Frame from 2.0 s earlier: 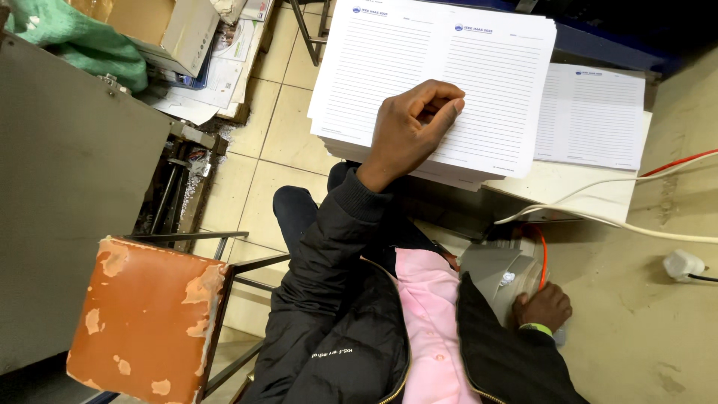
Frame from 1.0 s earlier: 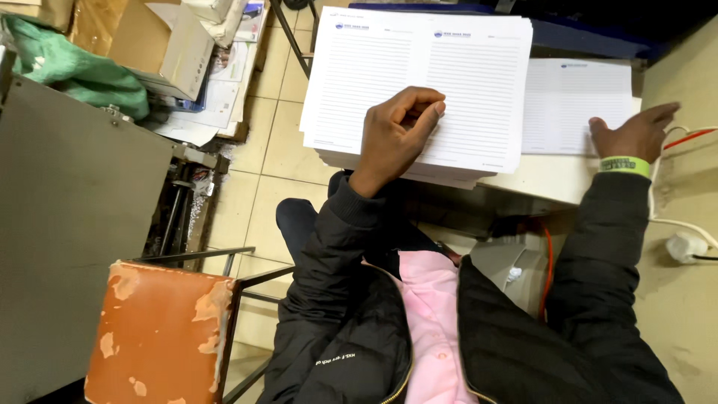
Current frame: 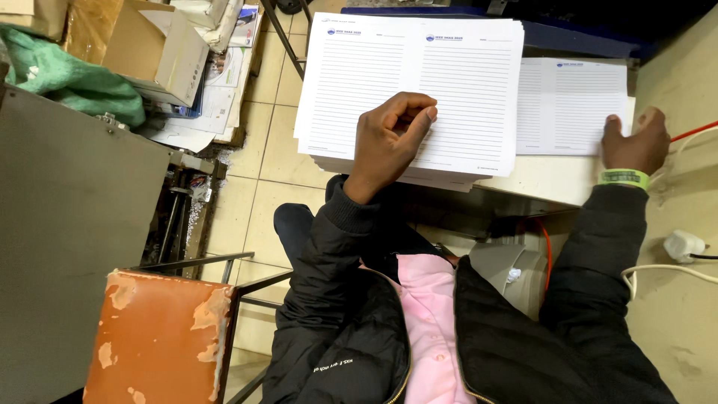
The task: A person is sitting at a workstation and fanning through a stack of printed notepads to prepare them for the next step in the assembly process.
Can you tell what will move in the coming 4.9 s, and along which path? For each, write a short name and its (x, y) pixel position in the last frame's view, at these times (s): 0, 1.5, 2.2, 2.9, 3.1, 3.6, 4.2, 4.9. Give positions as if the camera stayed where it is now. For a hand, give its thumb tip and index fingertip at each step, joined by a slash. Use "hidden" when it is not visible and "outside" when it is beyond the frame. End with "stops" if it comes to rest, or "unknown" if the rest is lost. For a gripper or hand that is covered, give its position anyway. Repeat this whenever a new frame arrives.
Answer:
thin stack of lined notepad sheets: (561, 107) (568, 122) (561, 122) (533, 142) stops
left hand: (432, 111)/(434, 109) (429, 115)/(432, 110) (428, 114)/(431, 109) (428, 114)/(430, 107) (420, 111)/(422, 105) (277, 118)/(288, 91) (287, 114)/(283, 83) (274, 100)/(289, 84)
right hand: (614, 117)/(645, 113) (593, 147)/(648, 146) (600, 138)/(641, 145) (587, 121)/(613, 121) (568, 100)/(571, 100) (509, 109)/(478, 87) (523, 135)/(537, 88) (521, 125)/(530, 90)

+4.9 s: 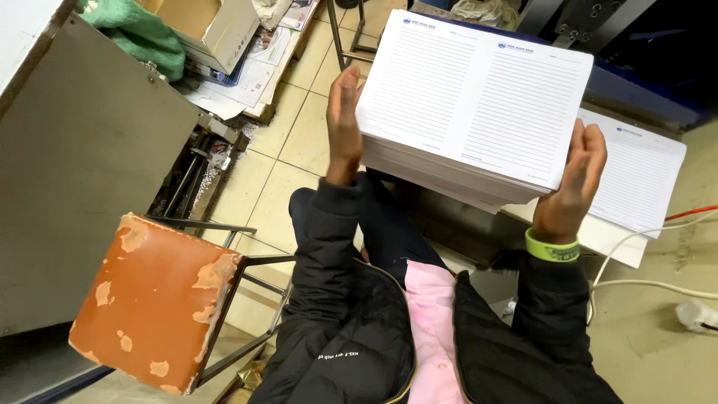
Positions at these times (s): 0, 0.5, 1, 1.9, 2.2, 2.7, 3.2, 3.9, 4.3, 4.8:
tall stack of lined notepad sheets: (471, 101) (471, 98) (471, 97) (472, 102) (469, 99) (469, 99) (461, 96) (468, 93) (470, 89) (469, 84)
left hand: (347, 76)/(358, 65) (359, 35)/(389, 23) (342, 36)/(377, 30) (354, 49)/(367, 29) (381, 39)/(389, 52) (505, 100)/(497, 115) (499, 106)/(487, 120) (513, 85)/(489, 118) (539, 89)/(533, 60) (532, 85)/(530, 52)
right hand: (590, 153)/(599, 122) (617, 88)/(570, 74) (626, 102)/(608, 87) (602, 122)/(586, 96) (579, 162)/(594, 158) (551, 173)/(566, 172) (553, 138)/(569, 137) (507, 146)/(495, 164) (495, 155)/(497, 177) (509, 164)/(506, 183)

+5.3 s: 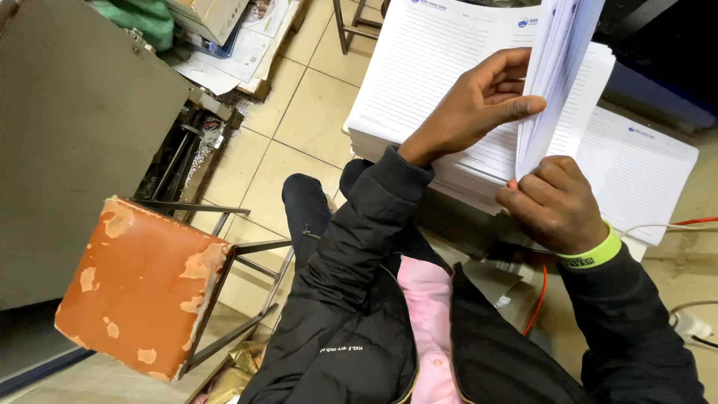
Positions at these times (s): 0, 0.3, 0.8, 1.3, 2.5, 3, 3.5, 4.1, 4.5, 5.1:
left hand: (541, 108)/(544, 54) (535, 107)/(541, 57) (520, 103)/(518, 13) (543, 102)/(534, 45) (518, 92)/(539, 29) (538, 100)/(530, 37) (535, 98)/(526, 37) (533, 97)/(527, 38) (510, 92)/(544, 45) (541, 101)/(537, 44)

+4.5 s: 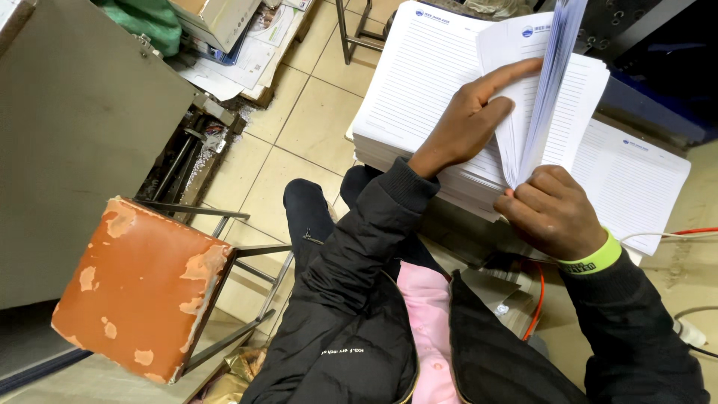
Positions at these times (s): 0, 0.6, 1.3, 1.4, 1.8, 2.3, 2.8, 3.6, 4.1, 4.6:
left hand: (510, 103)/(542, 59) (540, 112)/(536, 58) (536, 111)/(532, 58) (535, 112)/(531, 60) (535, 110)/(532, 57) (524, 95)/(539, 54) (539, 108)/(532, 54) (524, 104)/(520, 34) (525, 97)/(537, 78) (516, 102)/(544, 70)
right hand: (508, 189)/(506, 205) (511, 189)/(508, 205) (511, 189)/(509, 205) (513, 189)/(509, 205) (512, 188)/(508, 204) (506, 186)/(504, 205) (511, 189)/(508, 206) (510, 188)/(507, 206) (570, 187)/(579, 166) (520, 180)/(513, 195)

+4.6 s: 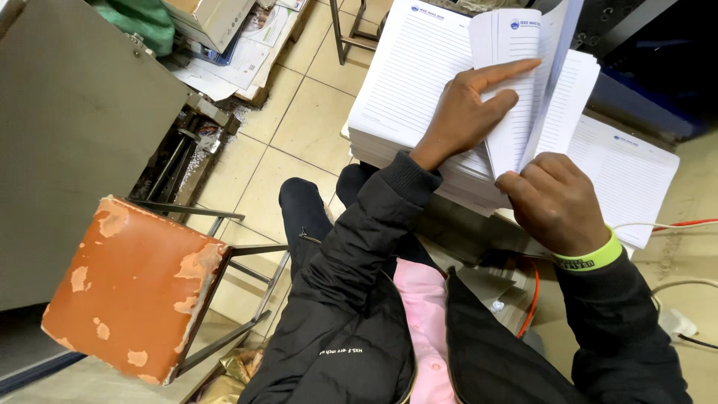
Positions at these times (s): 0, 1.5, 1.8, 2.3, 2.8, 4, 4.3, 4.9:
left hand: (511, 94)/(538, 62) (517, 91)/(533, 41) (538, 99)/(524, 37) (533, 98)/(518, 39) (529, 93)/(509, 29) (532, 98)/(516, 42) (530, 102)/(519, 39) (508, 93)/(495, 23)
right hand: (515, 171)/(509, 185) (511, 175)/(510, 193) (512, 177)/(511, 193) (513, 175)/(512, 195) (515, 175)/(514, 194) (512, 176)/(512, 195) (511, 175)/(510, 194) (577, 176)/(581, 165)

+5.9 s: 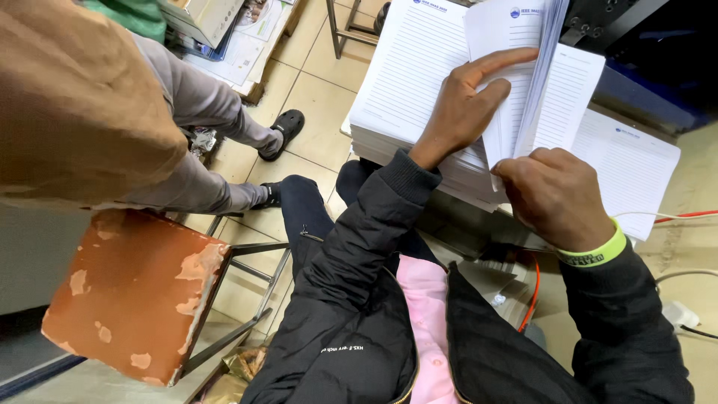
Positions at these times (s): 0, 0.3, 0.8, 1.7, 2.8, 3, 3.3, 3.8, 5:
left hand: (503, 83)/(536, 48) (539, 76)/(531, 33) (541, 91)/(530, 35) (550, 95)/(530, 27) (538, 97)/(526, 28) (536, 97)/(526, 29) (537, 97)/(526, 28) (537, 97)/(527, 29) (529, 95)/(518, 32)
right hand: (506, 166)/(502, 172) (513, 171)/(509, 180) (516, 171)/(513, 179) (521, 168)/(506, 182) (515, 170)/(509, 182) stops

